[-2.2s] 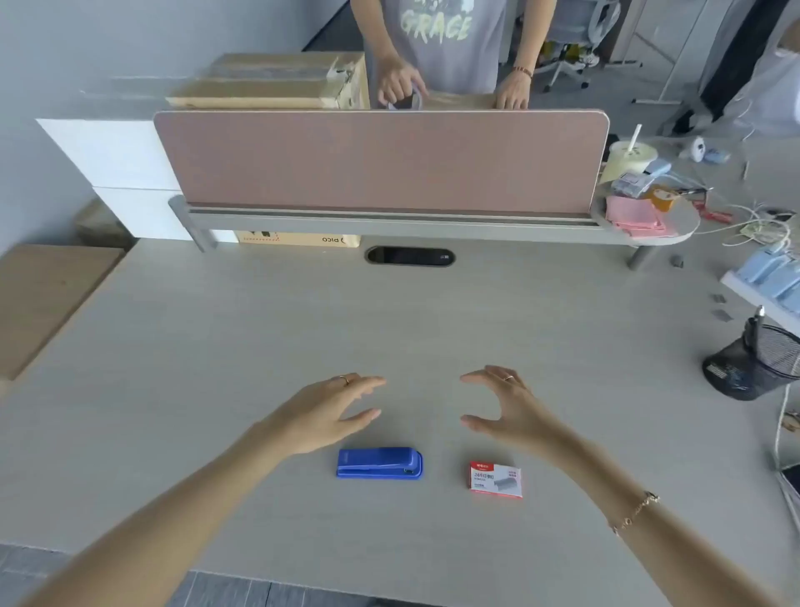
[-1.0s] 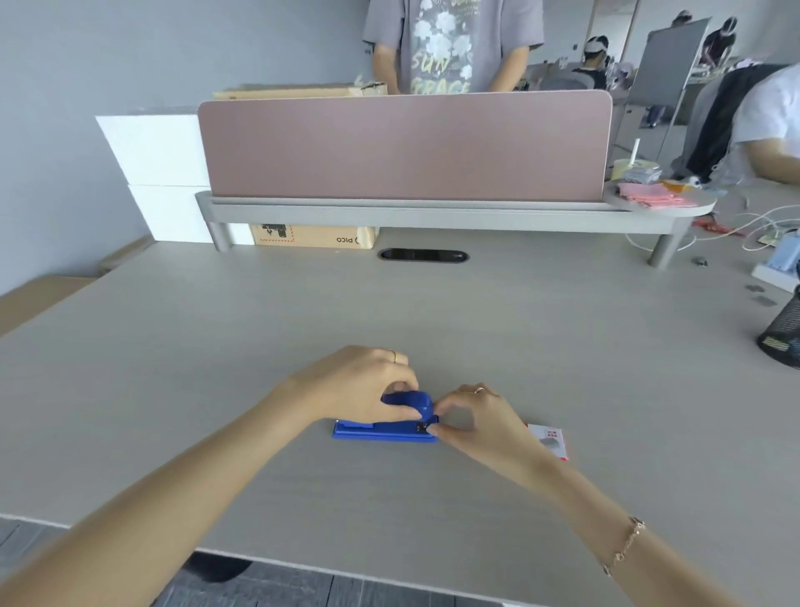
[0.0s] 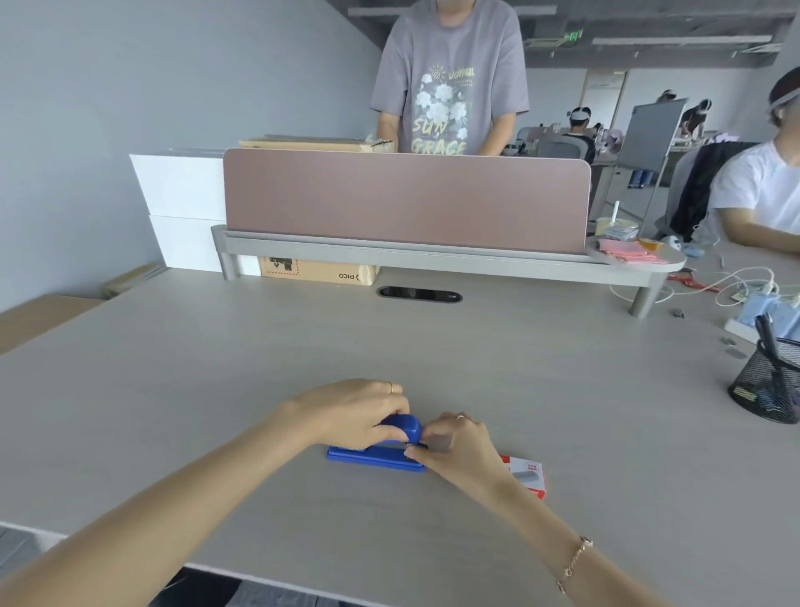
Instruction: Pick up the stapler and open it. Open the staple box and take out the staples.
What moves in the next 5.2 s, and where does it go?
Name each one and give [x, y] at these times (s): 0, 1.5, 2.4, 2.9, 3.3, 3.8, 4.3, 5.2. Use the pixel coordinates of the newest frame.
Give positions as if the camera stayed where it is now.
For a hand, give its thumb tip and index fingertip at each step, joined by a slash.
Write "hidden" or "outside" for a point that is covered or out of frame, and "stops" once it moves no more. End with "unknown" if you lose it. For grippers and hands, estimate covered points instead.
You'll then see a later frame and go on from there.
blue stapler: [380, 448] [297, 456] [341, 457] stops
red and white staple box: [524, 476] [524, 476] [524, 476] [516, 476] [516, 476] [511, 476] [502, 475] [500, 476]
left hand: [407, 429]/[397, 421] [265, 433]/[265, 424] [378, 446]/[387, 415] [491, 483]/[483, 452] [496, 481]/[483, 452] [490, 482]/[477, 454] [471, 482]/[458, 453] [455, 472]/[451, 454]
right hand: [408, 445]/[405, 438] [402, 451]/[406, 453] [462, 452]/[462, 436] [522, 481]/[521, 454] stops

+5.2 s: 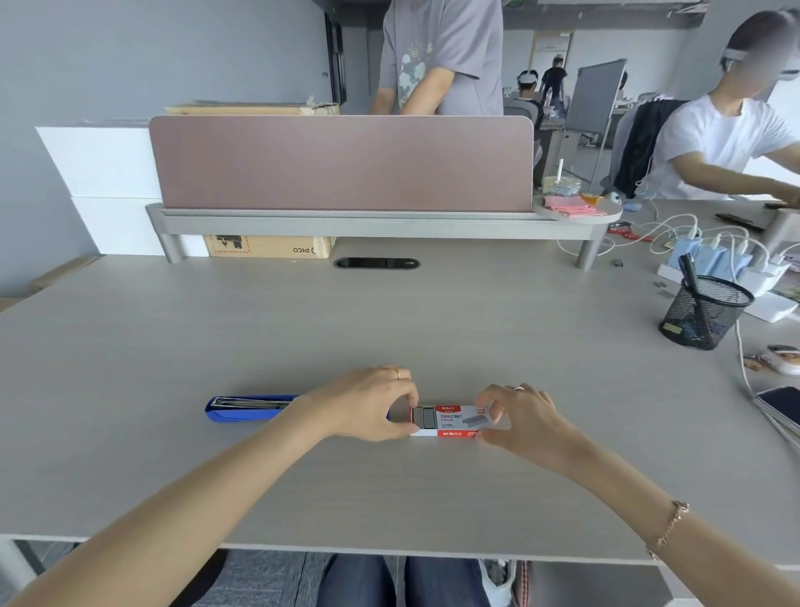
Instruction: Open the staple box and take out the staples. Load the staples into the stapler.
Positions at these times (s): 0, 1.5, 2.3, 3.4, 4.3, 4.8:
blue stapler: [278, 408] [278, 408] [278, 408] [278, 408] [291, 415] [257, 416]
red and white staple box: [458, 421] [449, 427] [383, 425] stops
silver strip of staples: hidden [424, 399] [394, 391] [361, 396] [351, 399] hidden
left hand: [417, 423]/[413, 408] [425, 381]/[415, 385] [391, 390]/[386, 387] [357, 405]/[359, 399] [329, 422]/[337, 399] [222, 429]/[230, 404]
right hand: [475, 426]/[477, 401] [424, 414]/[435, 395] [405, 396]/[404, 390] [368, 392]/[366, 389] [369, 398]/[372, 391] [367, 422]/[375, 398]

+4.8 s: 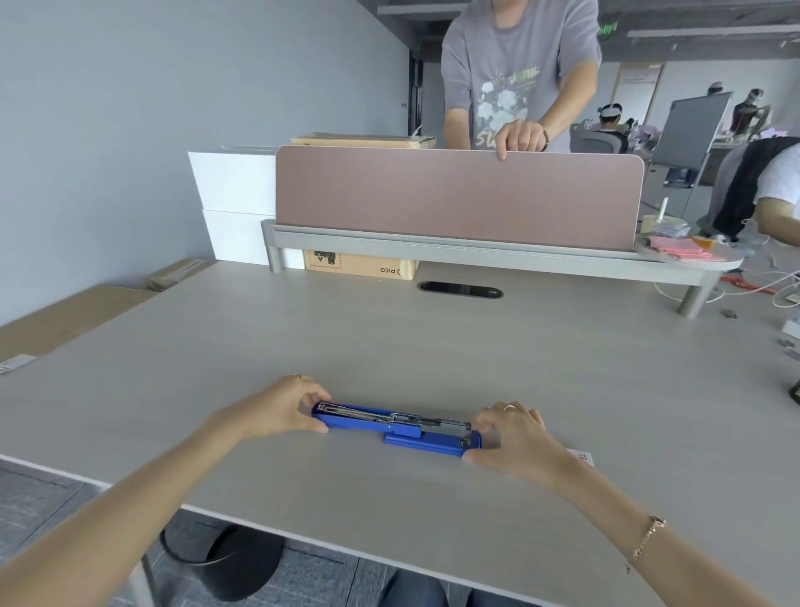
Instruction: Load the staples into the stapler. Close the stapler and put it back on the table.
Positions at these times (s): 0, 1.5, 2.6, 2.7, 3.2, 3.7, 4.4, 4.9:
blue stapler: [398, 428] [451, 426] [445, 429] [445, 428] [443, 432] [440, 451] [446, 446] [470, 386]
left hand: [323, 432]/[330, 410] [450, 420]/[459, 404] [420, 425]/[427, 415] [420, 426]/[428, 416] [420, 428]/[429, 418] [407, 431]/[415, 421] [406, 430]/[414, 424] [428, 396]/[434, 389]
right hand: [462, 449]/[468, 425] [469, 453]/[474, 444] [459, 415]/[458, 402] [458, 417]/[458, 402] [460, 423]/[461, 404] [468, 454]/[469, 410] [461, 453]/[472, 446] [480, 408]/[489, 403]

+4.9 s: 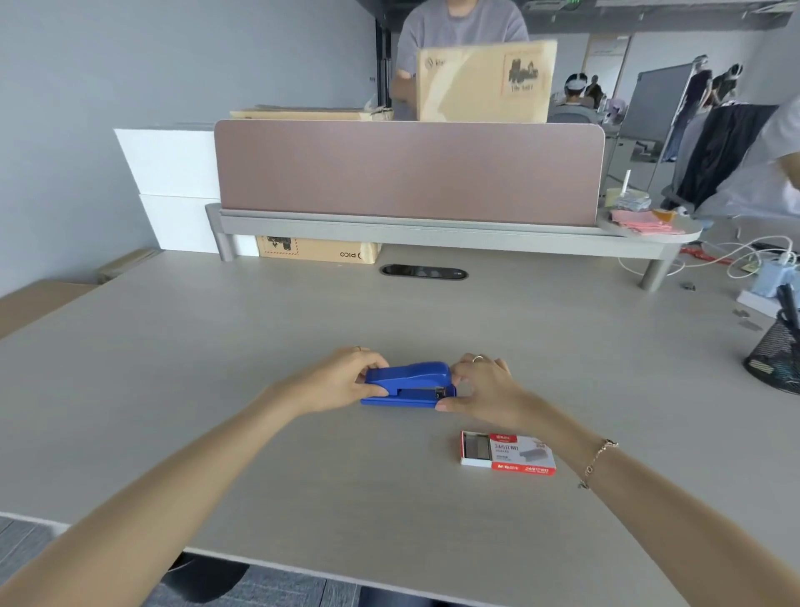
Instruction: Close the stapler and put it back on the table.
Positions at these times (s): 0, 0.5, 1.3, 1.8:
blue stapler: [409, 386] [435, 318] [447, 275] [448, 275]
left hand: [383, 389]/[389, 381] [415, 320]/[418, 316] [433, 278]/[435, 274] [434, 280]/[436, 275]
right hand: [436, 399]/[446, 394] [457, 329]/[461, 322] [466, 286]/[470, 282] [466, 288]/[477, 280]

